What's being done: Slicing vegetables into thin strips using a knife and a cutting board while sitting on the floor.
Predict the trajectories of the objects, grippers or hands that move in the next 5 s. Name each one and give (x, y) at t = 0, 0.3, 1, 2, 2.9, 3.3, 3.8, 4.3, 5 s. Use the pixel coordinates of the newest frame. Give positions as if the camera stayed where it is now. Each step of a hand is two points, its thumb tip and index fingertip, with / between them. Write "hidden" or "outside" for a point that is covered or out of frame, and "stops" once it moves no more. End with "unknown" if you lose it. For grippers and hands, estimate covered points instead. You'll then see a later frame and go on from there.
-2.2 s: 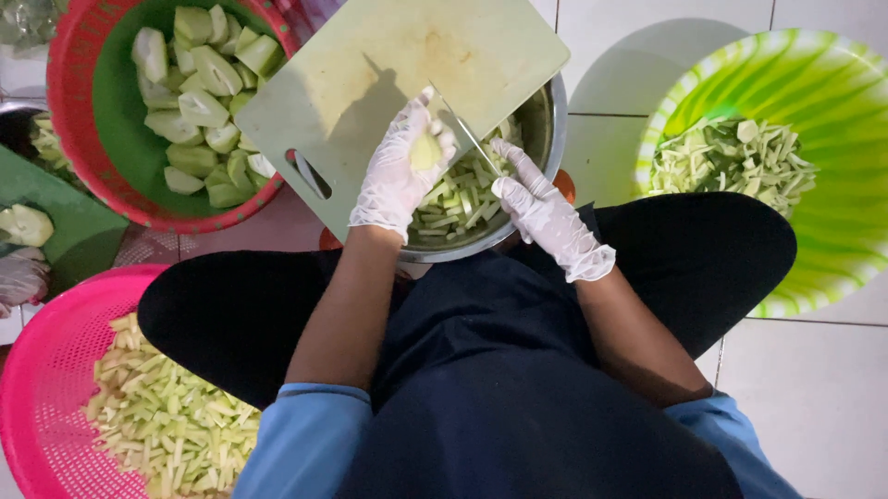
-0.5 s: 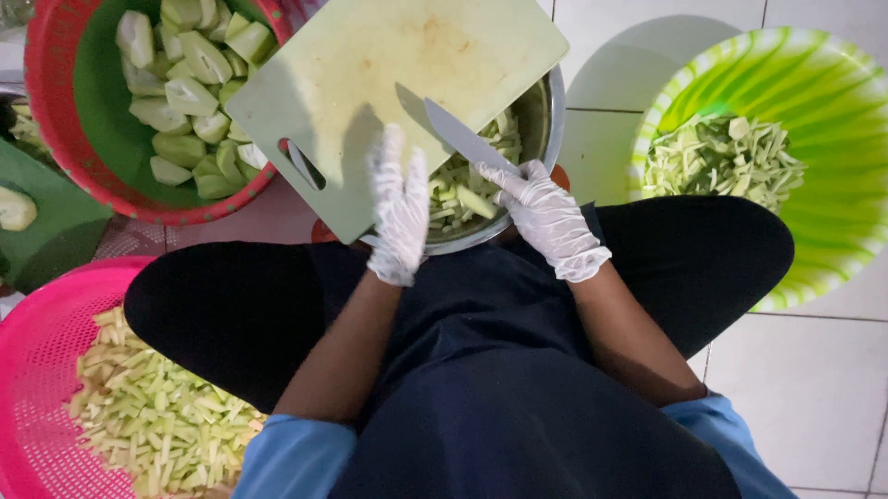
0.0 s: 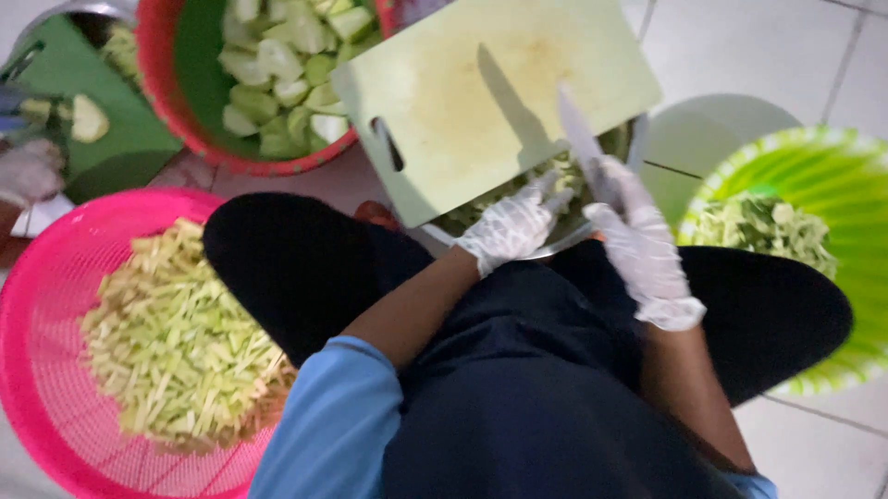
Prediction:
kitchen knife: (594, 166) (649, 157) (618, 141) (602, 190) (544, 173) (533, 158) (521, 154) (538, 157) (521, 162)
peeled chayote chunk: hidden hidden (283, 76) (546, 135) (537, 123) (523, 123) (521, 118) (513, 133) (513, 128)
left hand: (556, 221)/(564, 188) (410, 54)/(399, 22) (297, 99)/(273, 96) (493, 153)/(514, 123) (498, 166)/(485, 126) (497, 165)/(485, 128) (493, 165)/(487, 132) stops
right hand: (594, 211)/(601, 161) (645, 189)/(637, 141) (619, 163)/(619, 134) (601, 200)/(597, 174) (564, 215)/(554, 165) (559, 221)/(545, 171) (555, 219)/(538, 169) (557, 217)/(550, 170) (553, 222)/(538, 170)

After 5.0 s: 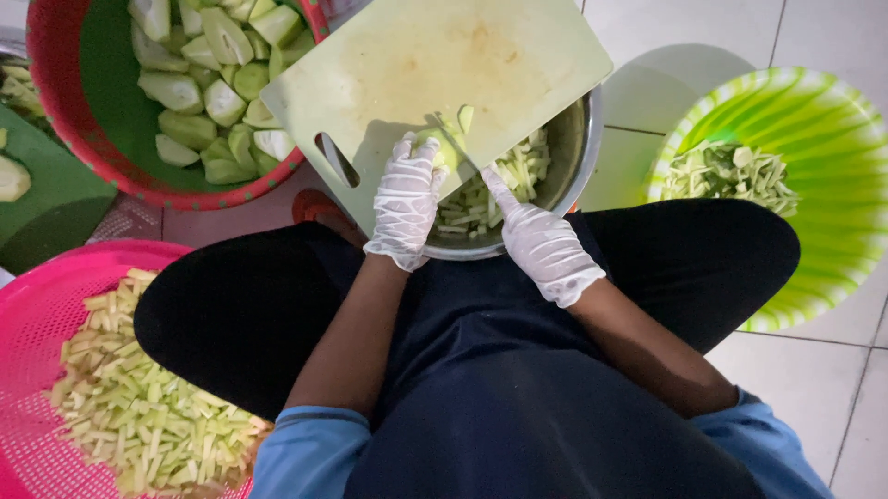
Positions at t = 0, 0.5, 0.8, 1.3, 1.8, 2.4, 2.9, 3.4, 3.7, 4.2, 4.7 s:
kitchen knife: (472, 162) (475, 157) (466, 162) (526, 177) (536, 151) (490, 181) (494, 169) (527, 162) (528, 165) (507, 167) (504, 154)
peeled chayote chunk: (438, 150) (431, 147) (433, 149) (459, 158) (455, 140) stops
thin chayote slices: hidden (457, 124) (457, 124) (457, 124) (458, 114) (482, 153) (513, 193) hidden hidden hidden hidden
left hand: (442, 169)/(435, 138) (442, 168)/(428, 147) (443, 163)/(428, 145) (461, 127)/(427, 90) (450, 108)/(454, 83) (462, 142)/(472, 126) (489, 171)/(500, 171) (489, 125)/(473, 98) (497, 124)/(483, 108) (480, 141)/(481, 131) (510, 170)/(502, 162)
right hand: (512, 220)/(490, 169) (504, 215)/(487, 169) (504, 212)/(482, 166) (527, 194)/(526, 143) (531, 187)/(534, 132) (506, 215)/(502, 156) (509, 211)/(502, 160) (540, 186)/(525, 150) (542, 187)/(526, 153) (517, 193)/(516, 142) (526, 196)/(519, 157)

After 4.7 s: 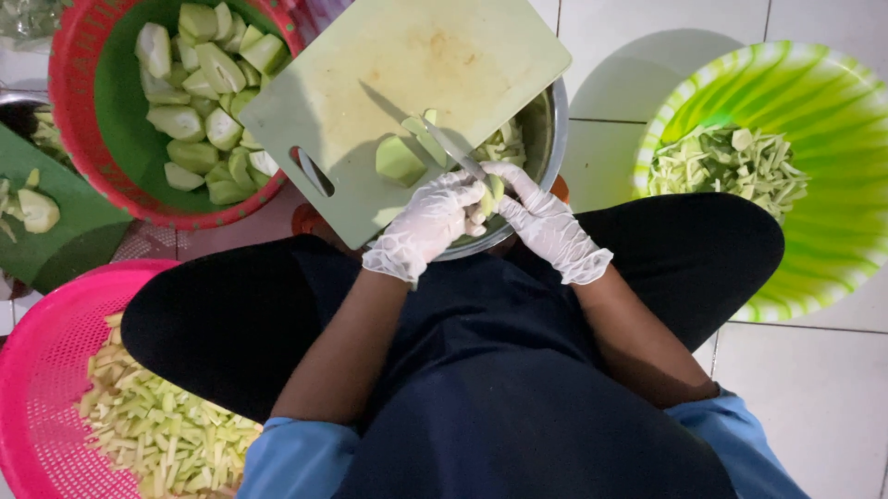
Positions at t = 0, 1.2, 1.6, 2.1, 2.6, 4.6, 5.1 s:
kitchen knife: (469, 165) (502, 132) (483, 171) (478, 144) (477, 182) hidden (583, 118)
thin chayote slice: hidden (461, 143) (469, 144) (493, 187) (486, 174) hidden hidden
thin chayote slice: hidden hidden hidden (416, 128) (416, 128) (426, 135) (429, 142)
left hand: (479, 180)/(475, 172) (455, 132)/(455, 107) (460, 138)/(460, 127) (485, 180)/(483, 155) (476, 165)/(461, 122) (409, 125)/(408, 106) (439, 125)/(433, 117)
right hand: (493, 204)/(484, 167) (515, 183)/(515, 138) (496, 205)/(493, 150) (495, 192)/(494, 153) (495, 215)/(491, 159) (871, 209)/(878, 180) (587, 165)/(591, 120)

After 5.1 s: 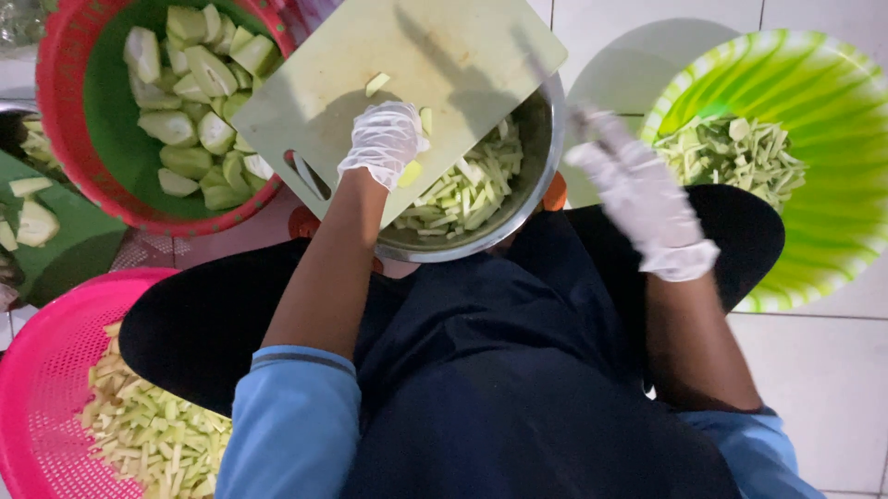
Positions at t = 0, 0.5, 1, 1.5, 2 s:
kitchen knife: (569, 111) (497, 174) (480, 179) (481, 178) (471, 180)
thin chayote slice: (419, 141) (438, 149) (446, 147) (459, 141) (459, 155)
left hand: (428, 123)/(422, 116) (451, 158)/(451, 120) (457, 159)/(434, 90) (455, 154)/(453, 126) (458, 160)/(453, 129)
right hand: (575, 158)/(578, 112) (494, 180)/(483, 137) (491, 192)/(473, 150) (496, 194)/(475, 157) (482, 217)/(470, 174)

